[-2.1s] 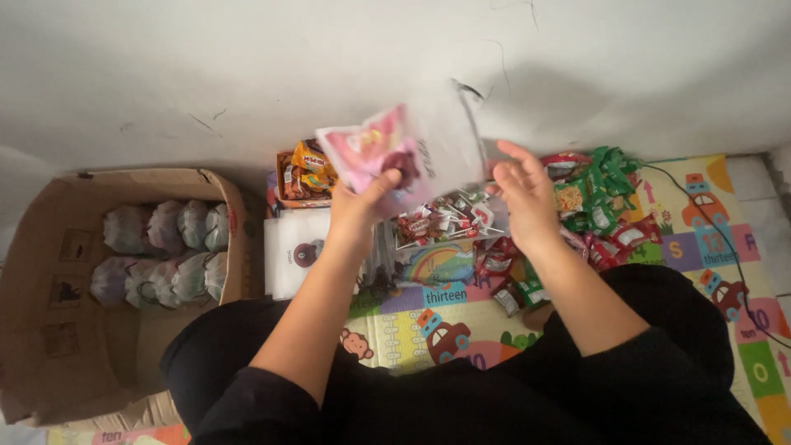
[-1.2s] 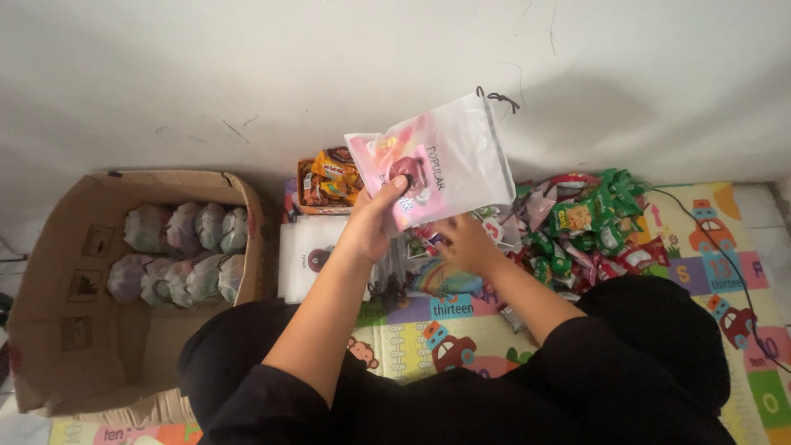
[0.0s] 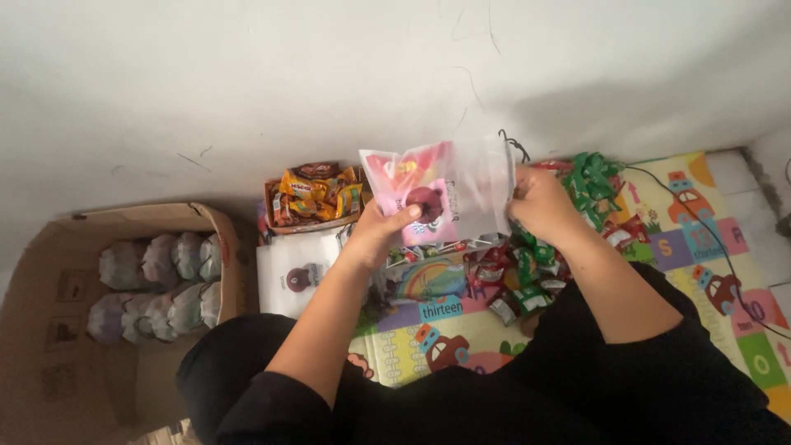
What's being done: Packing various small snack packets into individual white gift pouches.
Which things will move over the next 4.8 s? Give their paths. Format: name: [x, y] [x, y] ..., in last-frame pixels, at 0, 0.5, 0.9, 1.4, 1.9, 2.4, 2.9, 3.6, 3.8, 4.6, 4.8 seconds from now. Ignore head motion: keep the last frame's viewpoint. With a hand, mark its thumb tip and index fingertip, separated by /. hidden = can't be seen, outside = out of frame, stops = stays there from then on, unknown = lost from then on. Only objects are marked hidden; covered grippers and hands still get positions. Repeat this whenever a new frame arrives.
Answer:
white translucent drawstring pouch with bear print: [438, 189] [441, 205] [424, 178] [432, 166] [462, 170] [457, 209] [449, 223] [421, 201] stops
purple-wrapped lollipop: hidden hidden hidden hidden hidden hidden hidden [402, 240] [402, 240] [484, 131] [479, 157]
left hand: [425, 204]/[419, 184] [440, 219]/[429, 189] [416, 193]/[408, 175] [421, 196]/[419, 174] [419, 207]/[401, 169] [437, 247]/[418, 168] [426, 230]/[421, 197] [402, 218]/[391, 185] [405, 224]/[394, 187] [417, 230]/[397, 188] [421, 237]/[401, 198]
right hand: [485, 201]/[485, 185] [502, 172]/[484, 175] [470, 209]/[485, 197] [443, 223]/[464, 170] [442, 222]/[453, 178] [436, 232]/[440, 199] [430, 232]/[446, 192] [437, 242]/[438, 237] [440, 236]/[441, 237] [523, 146]/[538, 135] [530, 155]/[544, 152]

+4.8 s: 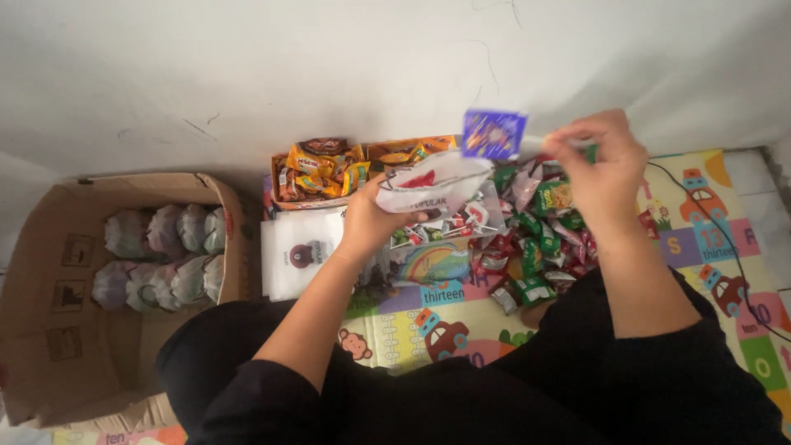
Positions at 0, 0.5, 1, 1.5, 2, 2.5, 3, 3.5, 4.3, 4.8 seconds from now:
white translucent drawstring pouch with bear print: [433, 187] [442, 199] [439, 191] [433, 196] [431, 212] [430, 213] [430, 214] [430, 214] [432, 213] [424, 218]
purple-wrapped lollipop: [494, 135] [439, 194] hidden hidden hidden hidden hidden hidden hidden hidden
left hand: [428, 219]/[409, 179] [439, 238]/[422, 195] [442, 229]/[424, 189] [442, 219]/[423, 199] [410, 203]/[407, 201] [384, 186]/[388, 181] [366, 192]/[368, 186] [353, 194]/[355, 186] [353, 193]/[353, 185] [375, 188]/[369, 181]
right hand: [546, 138]/[561, 135] [490, 180]/[492, 187] [500, 193]/[482, 163] [447, 190]/[452, 187] [460, 186]/[461, 186] [483, 171]/[477, 176] [502, 168]/[494, 172] [512, 166]/[504, 169] [524, 164]/[513, 167] [441, 214]/[442, 203]

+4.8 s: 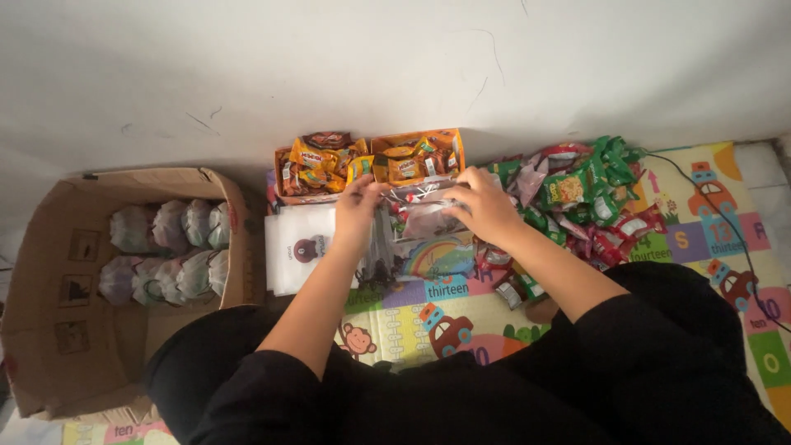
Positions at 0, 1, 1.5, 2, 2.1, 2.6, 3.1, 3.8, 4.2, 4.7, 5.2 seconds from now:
white translucent drawstring pouch with bear print: [428, 213] [447, 231] [428, 213] [432, 216] [431, 217] [429, 219] [434, 221] [436, 229] [437, 222] stops
left hand: [378, 183]/[371, 176] [462, 252]/[441, 222] [378, 190]/[396, 211] [406, 222]/[408, 215] [402, 220]/[405, 217] [394, 218]/[392, 221] [403, 219]/[399, 215] [422, 220]/[423, 218] [428, 225]/[429, 216] stops
right hand: [444, 209]/[445, 197] [465, 176]/[465, 158] [447, 222]/[444, 193] [460, 218]/[458, 210] [460, 217]/[460, 214] [462, 214]/[468, 217] [461, 230]/[462, 211] [451, 218]/[459, 220] [448, 223]/[452, 219] [453, 224]/[458, 222] [452, 222]/[458, 223]

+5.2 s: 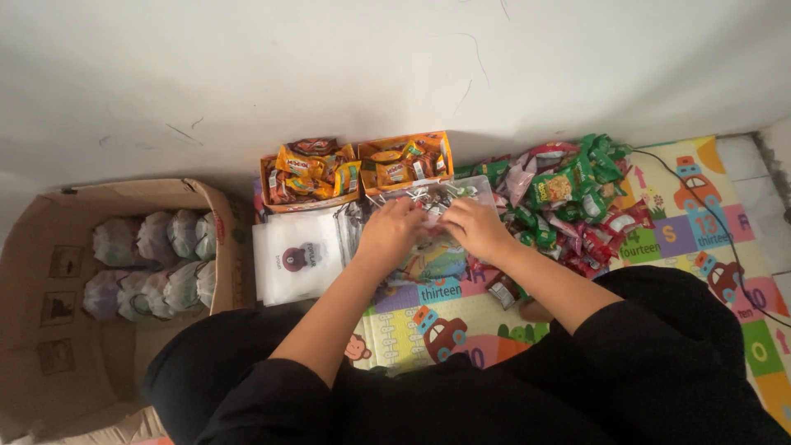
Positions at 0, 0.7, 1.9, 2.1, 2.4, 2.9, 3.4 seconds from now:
white translucent drawstring pouch with bear print: [430, 221] [426, 228] [423, 219] [440, 210] [428, 210] [402, 181] [440, 199]
left hand: [422, 230]/[421, 223] [396, 221]/[397, 223] [401, 207]/[400, 203] [376, 184]/[388, 206] [408, 186]/[376, 185] [397, 184]/[365, 167] [408, 192]/[395, 181]
right hand: [442, 224]/[448, 225] [454, 222]/[458, 220] [443, 209]/[444, 210] [444, 211]/[445, 213] [434, 234]/[440, 239] [458, 188]/[471, 170] [481, 169]/[478, 179]

